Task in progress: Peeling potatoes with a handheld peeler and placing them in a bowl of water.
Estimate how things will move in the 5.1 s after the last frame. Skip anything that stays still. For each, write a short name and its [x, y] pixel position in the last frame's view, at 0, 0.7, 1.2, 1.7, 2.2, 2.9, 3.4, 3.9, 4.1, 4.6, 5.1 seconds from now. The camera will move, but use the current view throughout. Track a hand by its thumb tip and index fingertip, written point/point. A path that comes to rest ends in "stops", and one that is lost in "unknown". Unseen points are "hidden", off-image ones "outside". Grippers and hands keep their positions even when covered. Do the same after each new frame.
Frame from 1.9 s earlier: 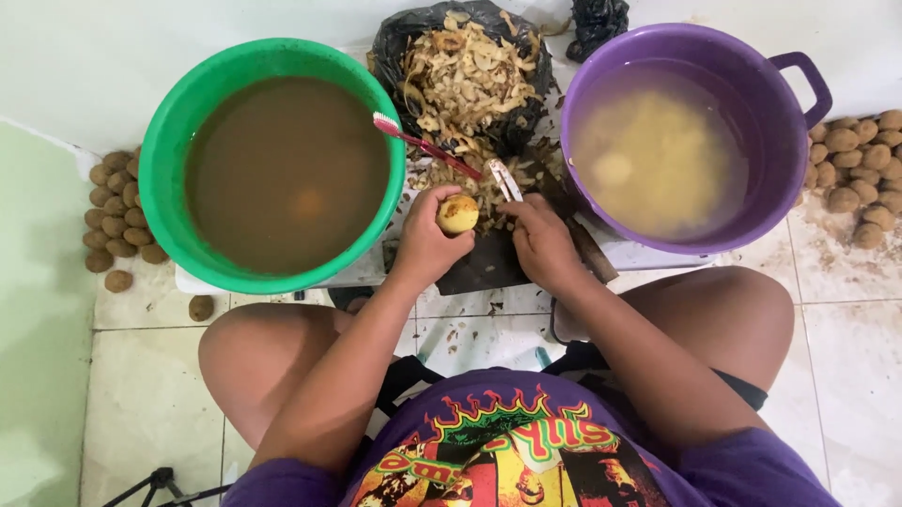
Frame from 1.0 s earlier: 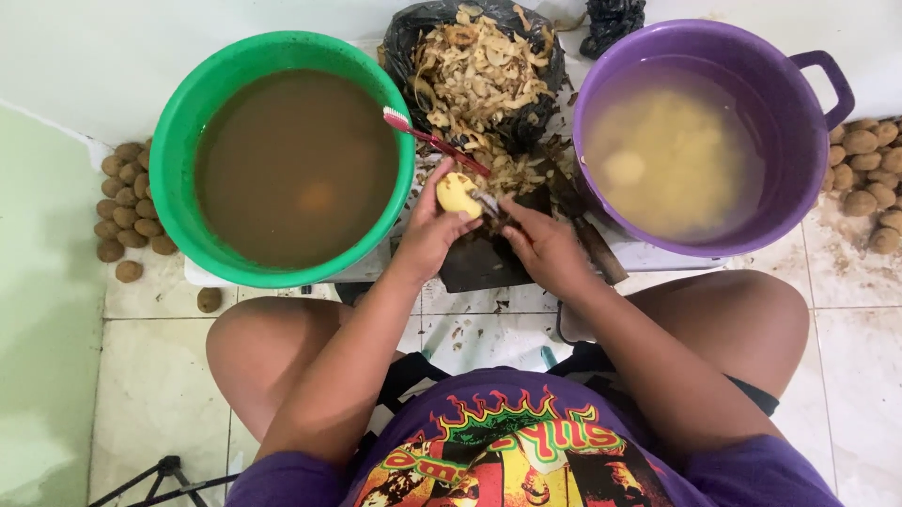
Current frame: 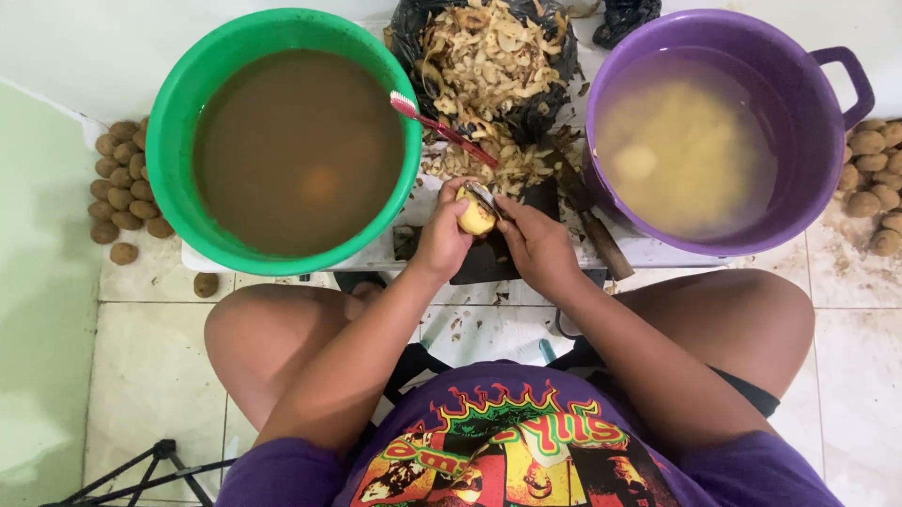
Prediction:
partly peeled yellow potato: [475, 213] [461, 205] [462, 205] [455, 203] [457, 203] [470, 203] [459, 203] [463, 206] [483, 228] [461, 201] [457, 199]
metal peeler with orange handle: [490, 207] [508, 191] [515, 188] [496, 216] [481, 226] [507, 199] [478, 231] [483, 221] [529, 169] [527, 185] [485, 218]
left hand: [463, 201]/[470, 180] [448, 195]/[456, 177] [449, 194]/[455, 176] [440, 186]/[446, 177] [433, 181]/[450, 181] [454, 190]/[461, 177] [436, 179]/[454, 174] [439, 186]/[457, 179] [462, 206]/[482, 200] [472, 204]/[462, 175] [436, 181]/[452, 170]
right hand: [502, 221]/[499, 196] [522, 218]/[530, 181] [528, 211]/[520, 196] [500, 230]/[504, 209] [492, 243]/[490, 223] [516, 218]/[518, 186] [489, 245]/[487, 225] [493, 238]/[493, 220] [533, 189]/[537, 165] [527, 207]/[535, 177] [499, 235]/[498, 212]

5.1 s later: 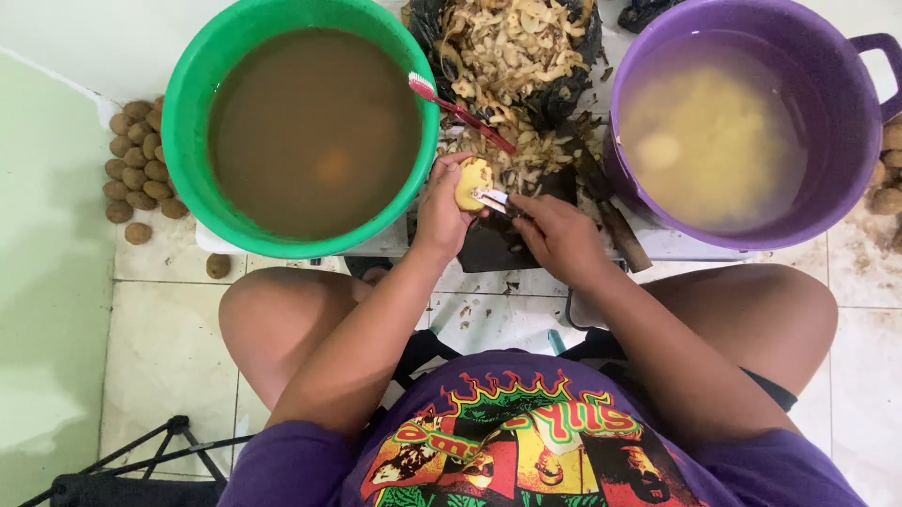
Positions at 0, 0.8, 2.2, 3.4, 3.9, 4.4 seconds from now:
partly peeled yellow potato: [474, 184] [491, 199] [485, 192] [479, 204] [484, 199] [487, 200]
metal peeler with orange handle: [502, 204] [560, 147] [530, 179] [526, 170] [538, 175] [499, 209]
left hand: [452, 166]/[468, 154] [472, 180]/[491, 169] [464, 176]/[478, 162] [461, 191]/[461, 186] [468, 187]/[479, 177] [465, 187]/[475, 176]
right hand: [515, 222]/[515, 199] [568, 168]/[573, 137] [535, 209]/[513, 177] [528, 212]/[530, 175] [544, 199]/[545, 159] [505, 226]/[509, 201]

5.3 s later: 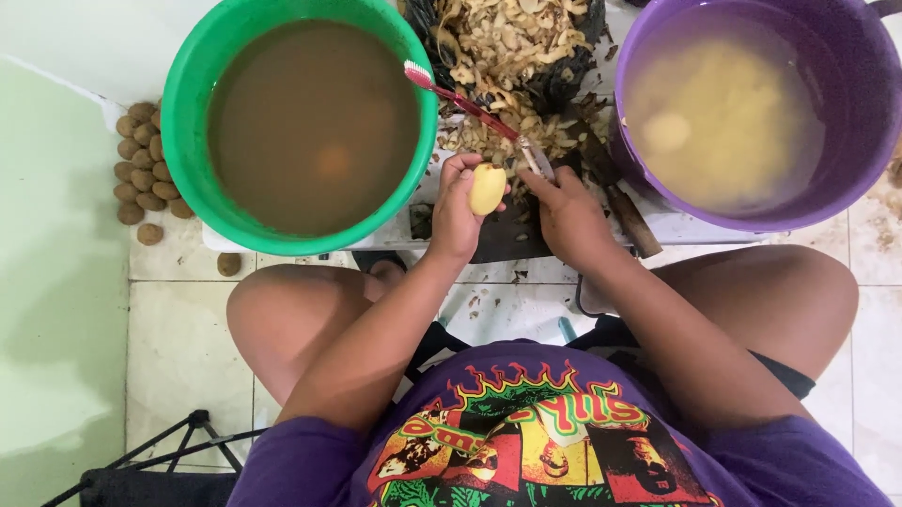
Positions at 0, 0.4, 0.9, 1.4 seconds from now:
metal peeler with orange handle: [537, 165] [510, 185] [504, 200] [502, 190]
right hand: [545, 198]/[525, 172] [522, 209]/[522, 178] [514, 218]/[512, 194] [510, 210]/[516, 172]

